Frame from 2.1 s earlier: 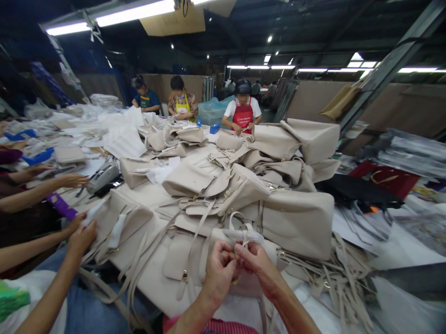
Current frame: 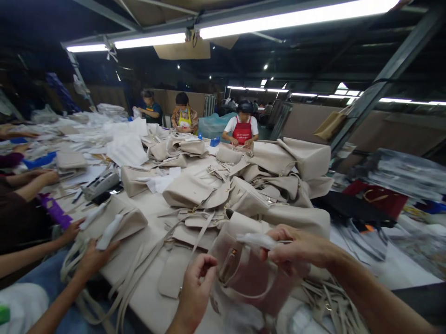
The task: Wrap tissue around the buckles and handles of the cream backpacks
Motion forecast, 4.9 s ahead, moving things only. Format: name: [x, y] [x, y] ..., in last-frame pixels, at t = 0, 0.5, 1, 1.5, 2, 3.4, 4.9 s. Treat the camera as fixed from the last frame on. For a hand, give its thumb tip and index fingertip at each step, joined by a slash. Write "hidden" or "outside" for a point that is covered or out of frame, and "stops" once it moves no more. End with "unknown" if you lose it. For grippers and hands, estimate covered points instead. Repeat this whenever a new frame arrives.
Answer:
cream backpack: [251, 269] [257, 265] [258, 259] [253, 257] [253, 257] [251, 259] [257, 268]
left hand: [216, 266]/[217, 266] [230, 260]/[232, 266] [245, 258]/[244, 269] [244, 262]/[249, 267] [244, 264]/[248, 268] [242, 264]/[247, 268] [244, 264]/[237, 269]
right hand: [269, 260]/[263, 264] [270, 264]/[264, 266] [300, 242]/[291, 233] outside outside outside [303, 315]/[296, 312]

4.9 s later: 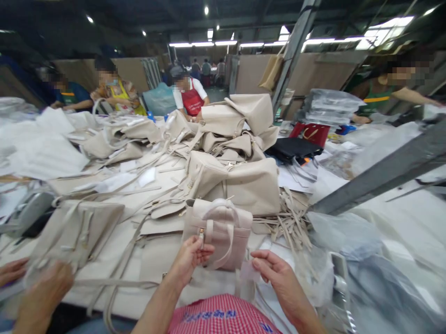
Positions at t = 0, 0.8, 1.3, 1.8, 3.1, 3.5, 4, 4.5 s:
small white tissue piece: [249, 271] [208, 264] [202, 277] [200, 254] [199, 250] stops
left hand: [206, 237]/[201, 243] [206, 256]/[197, 258] [198, 253]/[195, 257] [200, 246]/[194, 256] [200, 244]/[194, 253] [199, 243]/[195, 245] [197, 241]/[195, 247] [197, 240]/[195, 246]
right hand: [253, 260]/[251, 257] [209, 257]/[205, 243] [204, 271]/[199, 262] [203, 248]/[204, 243] [200, 243]/[200, 243] [197, 242]/[197, 245] [198, 239]/[198, 241] [199, 237]/[199, 243]

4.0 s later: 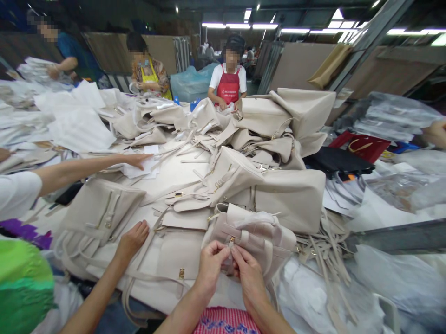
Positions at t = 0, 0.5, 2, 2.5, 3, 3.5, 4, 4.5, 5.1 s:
cream backpack: [251, 239] [251, 240] [249, 241] [249, 243] [248, 245] [252, 251] [247, 245] [248, 244] [251, 251]
small white tissue piece: [229, 256] [229, 255] [229, 259] [229, 260] [231, 263] [233, 270] [230, 259] [233, 263] [230, 257]
left hand: [230, 249]/[227, 254] [229, 247]/[226, 253] [231, 250]/[227, 257] [231, 251]/[227, 257] [237, 256]/[235, 263] [237, 261]/[233, 266] [238, 258]/[232, 256] [245, 264]/[235, 259] [238, 257]/[230, 265]
right hand: [231, 247]/[227, 247] [231, 245]/[229, 250] [232, 250]/[226, 255] [231, 252]/[226, 255] [233, 249]/[233, 257] [231, 253]/[231, 261] [356, 316]/[336, 314] unknown

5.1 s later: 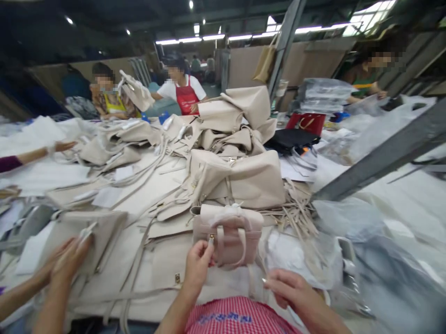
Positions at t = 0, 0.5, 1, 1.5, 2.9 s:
left hand: [216, 244]/[213, 254] [213, 251]/[211, 261] [208, 255]/[208, 235] [208, 257]/[214, 242] [212, 251]/[203, 254]
right hand: [268, 283]/[273, 298] [215, 249]/[217, 259] [214, 246]/[217, 258] [213, 246]/[217, 259] [206, 244]/[206, 252]

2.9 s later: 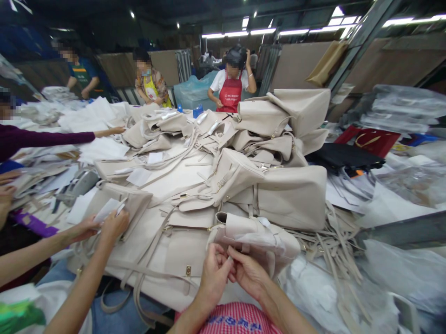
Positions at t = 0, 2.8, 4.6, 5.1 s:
cream backpack: [252, 246] [184, 164] stops
cream backpack: [188, 239] [190, 243] hidden [252, 283]
left hand: [234, 256]/[223, 255] [186, 196]/[187, 201] [163, 255]/[179, 239] [222, 275]/[232, 266]
right hand: [229, 247]/[227, 254] [257, 289]/[252, 279] unknown

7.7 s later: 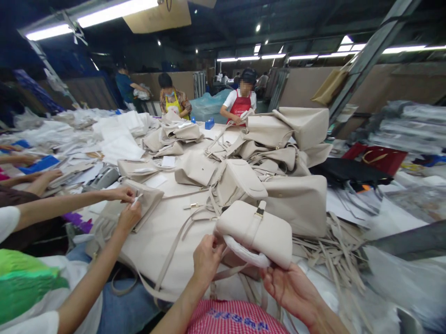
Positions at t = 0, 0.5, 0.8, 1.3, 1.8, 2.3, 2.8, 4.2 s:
cream backpack: [252, 241] [246, 233] [238, 228] [236, 222] [236, 221] [239, 222] [240, 224] [240, 227]
small white tissue piece: hidden hidden hidden hidden [324, 294] [307, 280] [223, 266] [219, 275]
left hand: [221, 243]/[221, 245] [230, 246]/[225, 251] [226, 245]/[227, 242] [227, 247]/[229, 245] [227, 248]/[229, 246] [231, 244]/[226, 247] [226, 244]/[221, 250] [226, 247]/[222, 255]

